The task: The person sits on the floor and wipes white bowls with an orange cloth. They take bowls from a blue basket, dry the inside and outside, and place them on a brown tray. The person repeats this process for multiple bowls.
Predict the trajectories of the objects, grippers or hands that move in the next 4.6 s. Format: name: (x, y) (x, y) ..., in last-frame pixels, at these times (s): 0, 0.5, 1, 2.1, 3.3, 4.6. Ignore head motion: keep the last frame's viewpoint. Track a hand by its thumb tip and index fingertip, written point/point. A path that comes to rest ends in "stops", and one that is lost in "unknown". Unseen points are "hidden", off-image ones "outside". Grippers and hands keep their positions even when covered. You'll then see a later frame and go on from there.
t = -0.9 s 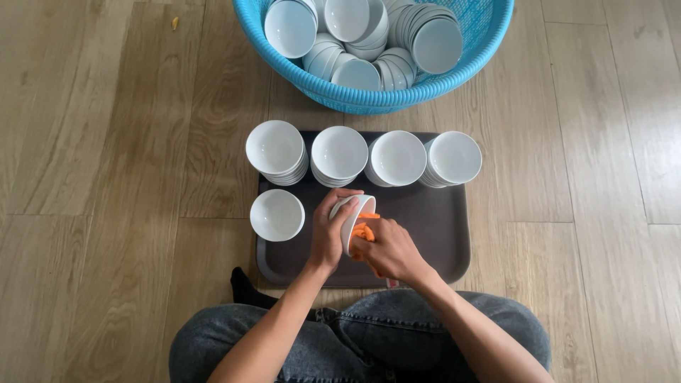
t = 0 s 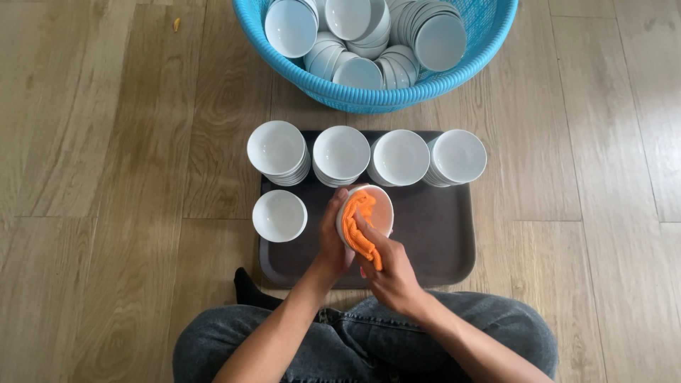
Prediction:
white bowl: (365, 217) (352, 213) (351, 217) (354, 212) (352, 217) (360, 221)
orange cloth: (360, 227) (385, 235) (366, 218) (369, 244) (362, 221) (363, 247)
right hand: (360, 255)/(353, 214) (397, 244)/(384, 232) (374, 249)/(344, 217) (368, 266)/(357, 233) (367, 254)/(350, 226) (369, 268)/(356, 262)

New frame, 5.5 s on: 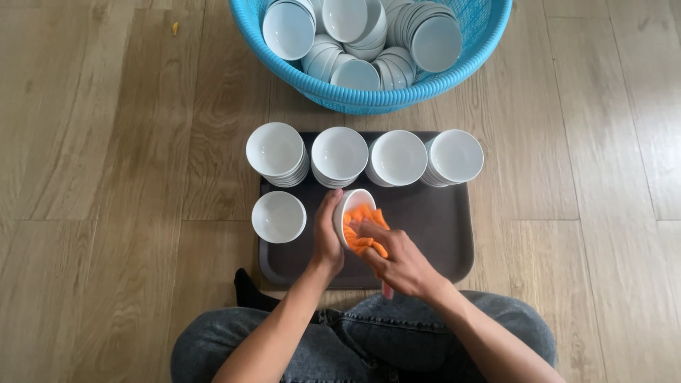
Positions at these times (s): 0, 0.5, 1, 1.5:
white bowl: (354, 218) (359, 209) (373, 221) (368, 212)
orange cloth: (366, 231) (411, 225) (424, 224) (412, 202)
left hand: (340, 193)/(353, 197) (371, 217)/(349, 188) (360, 207)/(364, 193) (373, 208)/(370, 201)
right hand: (366, 247)/(361, 247) (416, 223)/(412, 216) (410, 216)/(420, 200) (415, 203)/(411, 162)

